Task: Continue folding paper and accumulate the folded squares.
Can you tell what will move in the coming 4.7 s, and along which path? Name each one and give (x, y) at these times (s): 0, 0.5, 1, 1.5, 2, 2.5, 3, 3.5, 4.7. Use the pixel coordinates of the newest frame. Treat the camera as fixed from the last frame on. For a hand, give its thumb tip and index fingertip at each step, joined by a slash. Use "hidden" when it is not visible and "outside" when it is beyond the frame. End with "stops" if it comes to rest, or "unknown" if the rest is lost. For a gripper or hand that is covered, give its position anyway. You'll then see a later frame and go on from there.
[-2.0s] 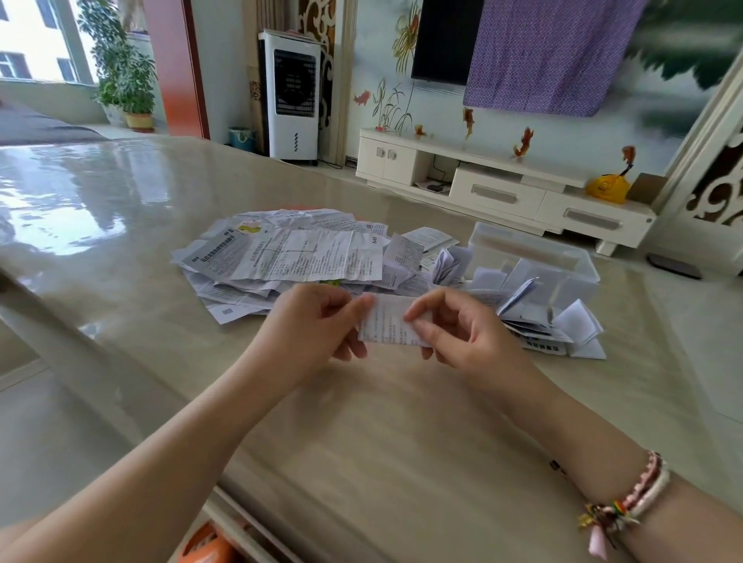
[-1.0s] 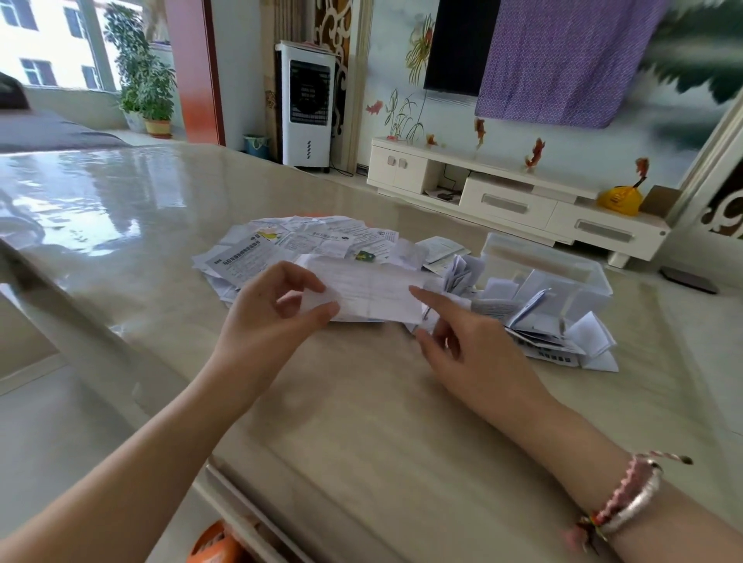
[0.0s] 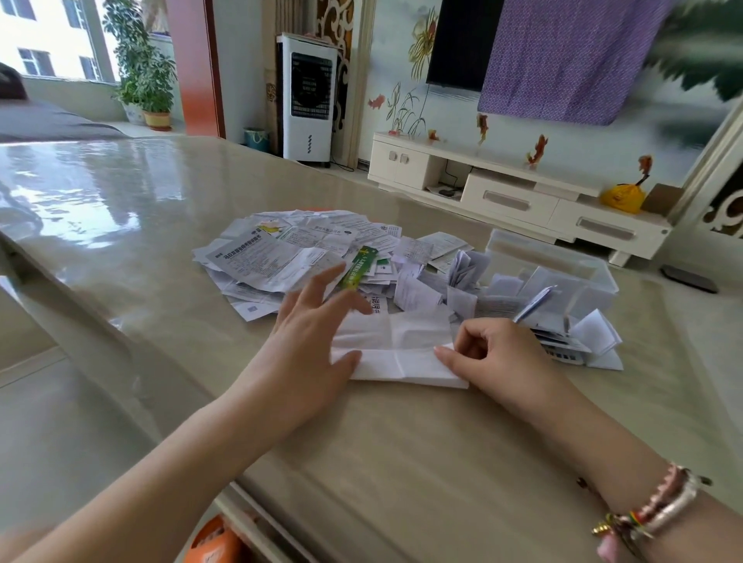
large white printed leaflet: (397, 348) (409, 364) (412, 355) (413, 368) (411, 354) (419, 343) (402, 315) (413, 309) (415, 309)
small white paper slip: hidden hidden hidden hidden hidden hidden (326, 276) (339, 298) (404, 349)
left hand: (357, 352)/(374, 316) (395, 384)/(399, 360) (386, 339)/(390, 325) (379, 356)/(394, 343) (391, 349)/(389, 325) (388, 337)/(391, 288) (335, 294)/(346, 284) (338, 317)/(329, 272) (384, 366)/(384, 291)
right hand: (433, 347)/(463, 362) (410, 402)/(404, 356) (437, 340)/(429, 347) (424, 384)/(425, 354) (439, 368)/(411, 355) (413, 340)/(410, 325) (416, 335)/(400, 321) (412, 326)/(407, 307) (427, 357)/(468, 367)

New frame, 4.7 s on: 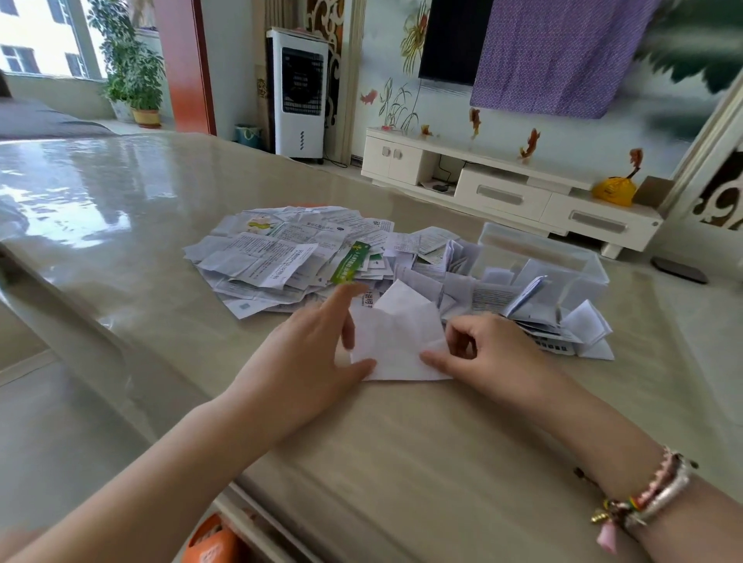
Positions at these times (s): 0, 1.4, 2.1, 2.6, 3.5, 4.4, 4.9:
small white paper slip: (397, 344) (401, 356) (417, 342) (385, 326) hidden hidden hidden
small white creased leaflet: hidden (270, 260) (270, 260) (270, 260) (368, 283) (398, 352) (402, 351)
left hand: (377, 361)/(376, 286) (396, 366)/(387, 349) (419, 348)/(403, 291) (377, 320)/(371, 298) (344, 300)/(351, 286) (386, 365)/(387, 342) (402, 376)/(389, 358)
right hand: (420, 351)/(461, 359) (420, 371)/(412, 342) (424, 328)/(412, 325) (403, 335)/(392, 326) (406, 316)/(397, 302) (425, 352)/(449, 352) (425, 373)/(409, 338)

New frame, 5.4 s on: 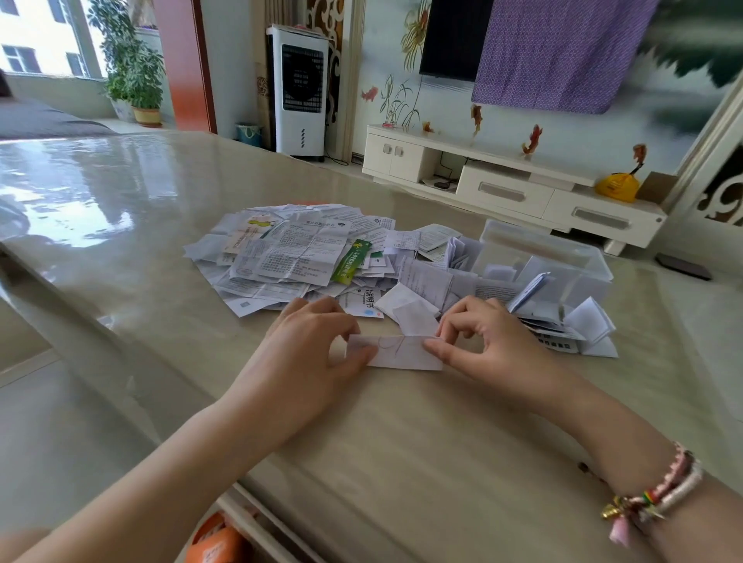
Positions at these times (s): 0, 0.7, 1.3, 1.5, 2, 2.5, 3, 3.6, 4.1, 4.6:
small white creased leaflet: (395, 353) (393, 352) (391, 331) (397, 331) (407, 329) (417, 269) (397, 280) (376, 289) stops
printed leaflet with blue logo: (296, 252) (296, 252) (296, 252) (296, 252) (296, 252) (312, 254) (327, 260) (349, 314) (375, 340) (363, 344)
left hand: (378, 343)/(359, 351) (392, 370)/(386, 335) (375, 324)/(372, 283) (377, 325)/(374, 287) (383, 322)/(387, 325) (318, 279)/(304, 239) (337, 285)/(325, 263) (349, 330)/(356, 332) (368, 350)/(359, 349) (344, 359)/(354, 280)
right hand: (421, 345)/(444, 359) (413, 360)/(399, 351) (414, 333)/(405, 333) (413, 334)/(404, 334) (412, 321)/(419, 297) (431, 286)/(419, 257) (419, 294)/(405, 260) (381, 340)/(371, 303) (394, 337)/(397, 334) (370, 375)/(374, 333)

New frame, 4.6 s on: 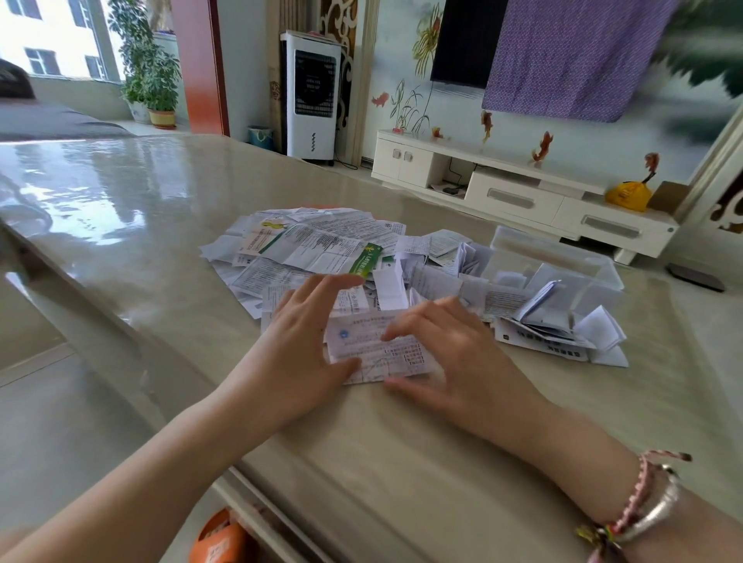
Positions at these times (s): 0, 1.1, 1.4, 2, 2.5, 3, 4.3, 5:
printed leaflet with blue logo: (377, 346) (384, 357) (390, 363) (435, 328) (450, 333) (481, 332) hidden (482, 332)
white leaflet with dense print: (313, 304) (313, 304) (313, 304) (313, 304) (313, 304) (348, 325) (380, 351) (379, 369)
left hand: (357, 361)/(369, 284) (359, 361)/(372, 336) (384, 383)/(375, 359) (409, 328)/(398, 282) (421, 329)/(422, 309) (381, 339)/(356, 291) (369, 353)/(375, 323) (386, 385)/(383, 354)
right hand: (382, 377)/(386, 336) (404, 364)/(392, 334) (401, 376)/(387, 352) (427, 327)/(433, 316) (443, 325)/(459, 311) (481, 328)/(480, 314) (412, 357)/(435, 369) (389, 390)/(379, 349)

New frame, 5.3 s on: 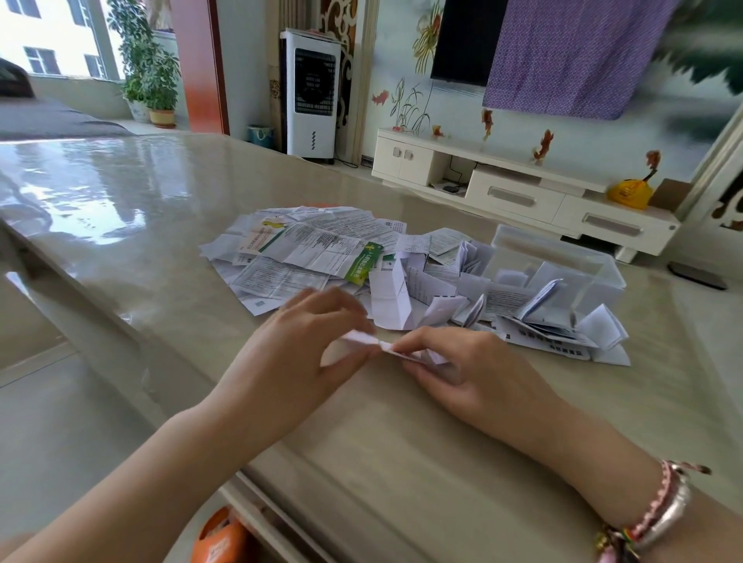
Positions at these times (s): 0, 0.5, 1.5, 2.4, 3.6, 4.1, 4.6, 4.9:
white leaflet with dense print: (389, 349) (418, 326) (504, 335) hidden hidden hidden hidden hidden
leaflet with green header band: (330, 253) (330, 253) (335, 250) (350, 278) (413, 340) (406, 343) (428, 316) (425, 318)
left hand: (379, 345)/(380, 331) (429, 324)/(405, 302) (367, 286)/(365, 271) (320, 281)/(331, 284) (365, 348)/(358, 335) (405, 341)/(389, 320) (407, 335)/(417, 315) (379, 306)/(407, 320)
right hand: (401, 361)/(389, 350) (422, 321)/(412, 320) (514, 311)/(510, 310) (437, 328)/(424, 322) (423, 341)/(416, 339) (431, 337)/(434, 288) (456, 310)/(435, 298) (467, 335)/(442, 332)

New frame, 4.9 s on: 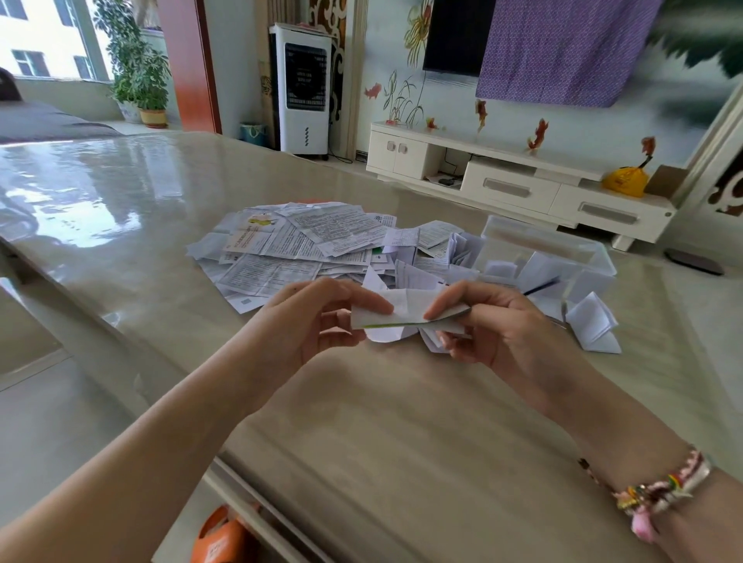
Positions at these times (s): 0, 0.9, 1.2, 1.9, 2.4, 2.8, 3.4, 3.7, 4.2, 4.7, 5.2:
leaflet with green header band: (407, 311) (463, 291) (621, 240) (610, 309) (605, 299) stops
leaflet with green corner stripe: hidden hidden hidden hidden hidden hidden hidden (343, 228) (333, 239) (327, 235) (322, 230)
white leaflet with black heading: hidden hidden hidden hidden hidden hidden hidden hidden hidden (343, 263) (344, 288)
left hand: (362, 300)/(390, 313) (445, 272)/(434, 297) (489, 273)/(486, 291) (487, 271)/(488, 288) (340, 266)/(342, 258) (316, 282)/(314, 256) (352, 264)/(356, 257) (317, 251)/(328, 249) (315, 281)/(314, 277) (328, 277)/(308, 276) (332, 339)/(332, 339)
right hand: (453, 326)/(427, 324) (480, 288)/(481, 296) (641, 258)/(622, 239) (646, 273)/(639, 271) (442, 302)/(428, 293) (415, 322)/(400, 314) (415, 324)/(397, 317) (415, 322)/(397, 315) (402, 342)/(382, 334) (385, 324)/(383, 289) (413, 310)/(409, 302)

